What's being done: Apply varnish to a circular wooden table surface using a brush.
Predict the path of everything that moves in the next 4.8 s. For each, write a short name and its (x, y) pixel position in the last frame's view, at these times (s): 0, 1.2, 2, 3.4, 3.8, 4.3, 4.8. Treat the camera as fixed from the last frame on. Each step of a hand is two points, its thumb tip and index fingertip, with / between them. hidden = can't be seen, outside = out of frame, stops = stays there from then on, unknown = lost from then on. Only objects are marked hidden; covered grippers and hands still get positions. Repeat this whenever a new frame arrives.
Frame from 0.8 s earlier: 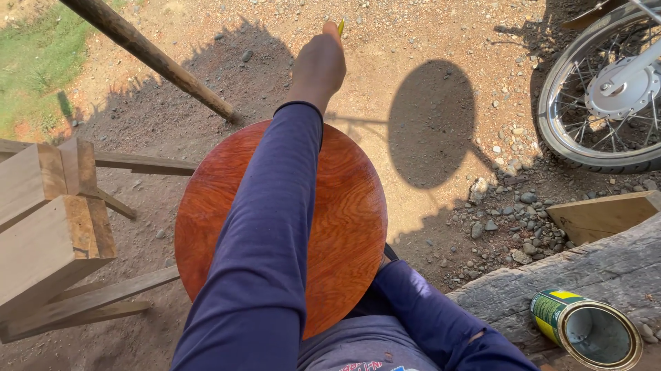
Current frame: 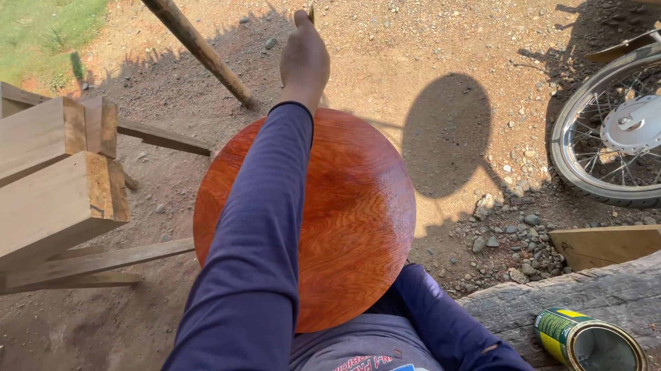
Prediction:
paintbrush with blue and yellow handle: (311, 18) (391, 233) (263, 354) (205, 359) (145, 292) (187, 221) (176, 227)
round reddish wooden table: (305, 220) (291, 178) (300, 181) (331, 188) (336, 192) (337, 201) (327, 200)
left hand: (314, 32)/(306, 25) (420, 288)/(419, 278) outside outside (121, 313)/(126, 310) (175, 216)/(183, 212) (162, 213)/(174, 218)
right hand: (356, 214)/(343, 209) (371, 193)/(352, 189) (363, 189)/(341, 180) (310, 217)/(291, 223) (330, 204)/(310, 209) (380, 196)/(358, 198) (382, 194)/(361, 193)

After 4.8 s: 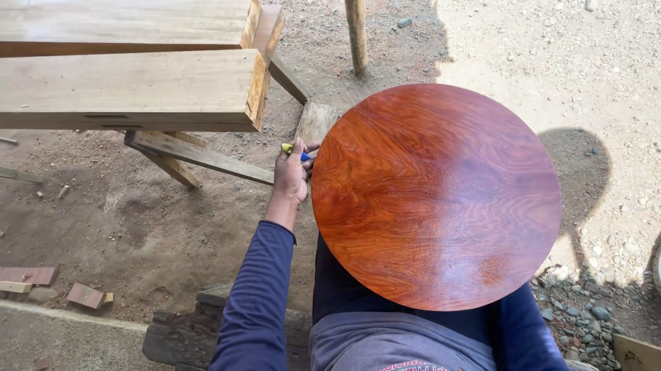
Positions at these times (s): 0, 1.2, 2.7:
paintbrush with blue and yellow handle: (302, 155) (275, 214) (264, 225)
round reddish wooden table: (436, 197) (416, 174) (416, 174)
left hand: (298, 136)/(304, 146) (264, 206)/(269, 211) (248, 213)/(252, 218)
right hand: (504, 216)/(479, 206) outside outside

